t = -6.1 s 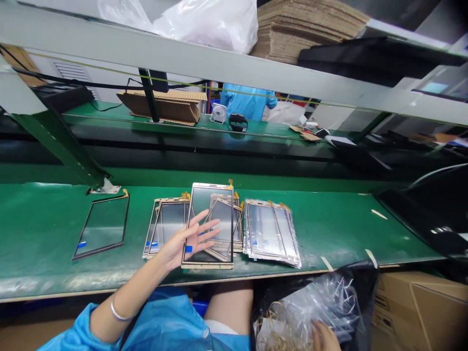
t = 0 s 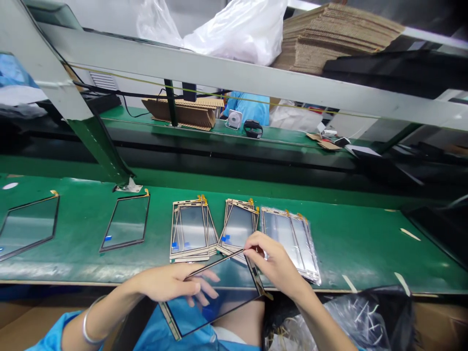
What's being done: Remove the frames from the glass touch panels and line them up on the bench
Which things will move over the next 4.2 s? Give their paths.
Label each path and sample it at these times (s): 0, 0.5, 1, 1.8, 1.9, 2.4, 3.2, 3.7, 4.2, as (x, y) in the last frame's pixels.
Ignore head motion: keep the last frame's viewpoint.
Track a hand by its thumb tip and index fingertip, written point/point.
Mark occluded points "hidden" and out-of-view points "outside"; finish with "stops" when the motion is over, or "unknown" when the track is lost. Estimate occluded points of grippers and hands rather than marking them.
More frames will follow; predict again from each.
glass touch panel: (212, 292) (210, 287) (206, 267) (223, 290) (225, 294) (233, 296) (235, 241) (229, 239) (224, 244)
left hand: (207, 288)/(218, 283) (203, 278)/(216, 274) (202, 259)/(212, 253) (215, 285)/(225, 280) (217, 289)/(227, 285) (213, 294)/(228, 287) (225, 242)/(228, 229) (219, 252)/(225, 232) (215, 251)/(224, 237)
right hand: (246, 248)/(245, 255) (260, 260)/(254, 265) unknown

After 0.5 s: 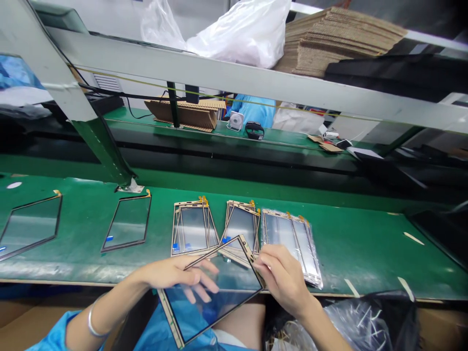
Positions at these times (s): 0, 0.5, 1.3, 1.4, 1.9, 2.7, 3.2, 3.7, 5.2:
glass touch panel: (211, 290) (206, 269) (222, 293) (224, 296) (228, 298) (232, 243) (229, 241) (226, 247) (203, 236)
left hand: (204, 281)/(217, 276) (203, 261)/(213, 255) (216, 288)/(226, 283) (218, 291)/(228, 287) (214, 296)/(229, 290) (225, 244)/(229, 231) (220, 254)/(226, 234) (216, 253)/(225, 239) (201, 250)/(201, 232)

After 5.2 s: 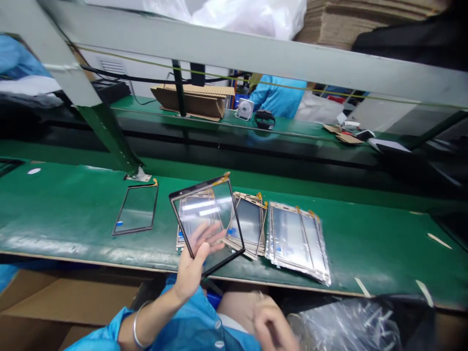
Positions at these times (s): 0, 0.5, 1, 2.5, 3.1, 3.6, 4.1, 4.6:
glass touch panel: (208, 225) (97, 214) (52, 207) stops
glass touch panel: hidden (195, 223) (195, 223) (201, 277) (204, 284) (204, 296) (210, 231) (225, 218)
left hand: (205, 239)/(205, 222) (90, 212)/(83, 207) (137, 202)/(137, 195) (197, 274)/(217, 262) (200, 279)/(221, 270) (201, 281)/(221, 276) (206, 221)/(213, 214) (216, 219)/(220, 206)

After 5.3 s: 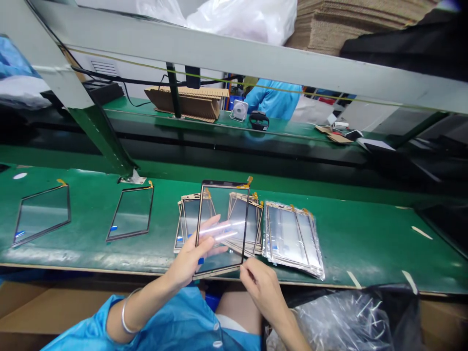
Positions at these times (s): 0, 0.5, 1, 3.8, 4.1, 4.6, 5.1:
glass touch panel: (222, 229) (219, 252) (215, 228) (79, 214) (76, 213) stops
thin beige backing strip: (219, 272) (243, 206) hidden hidden hidden hidden hidden
left hand: (213, 237)/(219, 217) (202, 231)/(226, 234) (211, 233)/(217, 218) (108, 222)/(112, 205) (102, 222)/(111, 207) (92, 238)/(108, 217) (89, 231)/(113, 218)
right hand: (242, 269)/(246, 284) (264, 198)/(265, 206) (271, 281)/(274, 278) (168, 278)/(163, 271) (113, 245)/(120, 226) (111, 254)/(127, 228) (113, 253)/(126, 229)

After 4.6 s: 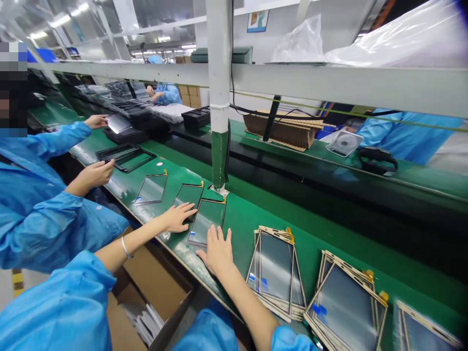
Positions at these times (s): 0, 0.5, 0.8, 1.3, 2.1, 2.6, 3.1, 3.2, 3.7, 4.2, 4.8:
glass touch panel: (185, 203) (186, 203) (186, 203) (186, 203) (185, 196) (173, 201) (161, 192) stops
glass touch panel: (274, 268) (274, 268) (274, 268) (274, 268) (274, 268) (274, 268) (274, 268) (274, 268) (276, 266) (291, 312) outside
left hand: (185, 226)/(197, 212) (185, 219)/(200, 215) (186, 219)/(203, 217) (187, 222)/(204, 215) (186, 221)/(197, 220) (177, 205)/(189, 199) unknown
right hand: (195, 249)/(208, 230) (196, 250)/(208, 231) (196, 250)/(208, 230) (196, 251)/(208, 231) (199, 248)/(207, 231) (198, 247)/(208, 229) (196, 244)/(207, 229) (208, 239)/(213, 229) (289, 290)/(293, 278) (354, 290)/(318, 282) outside

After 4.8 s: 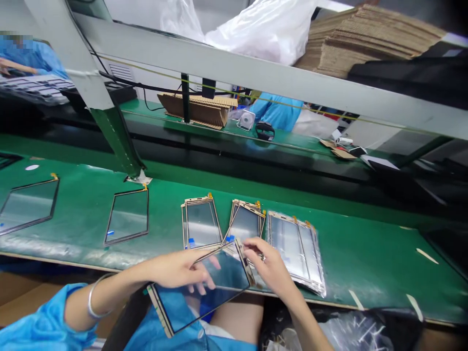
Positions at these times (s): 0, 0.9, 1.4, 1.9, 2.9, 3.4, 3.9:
glass touch panel: (201, 287) (206, 287) (228, 229) (244, 244) (233, 243) (243, 265) (234, 246)
thin beige backing strip: hidden hidden (217, 263) (238, 290) (222, 286) (278, 208) hidden
left hand: (213, 278)/(219, 268) (213, 266)/(217, 263) (218, 223)/(225, 212) (230, 243)/(239, 224) (221, 254)/(233, 231) (220, 236)/(245, 242) (226, 244)/(236, 230)
right hand: (246, 250)/(241, 251) (268, 292)/(264, 301) outside (267, 297)/(262, 298) (250, 285)/(251, 300) (276, 220)/(273, 236) unknown

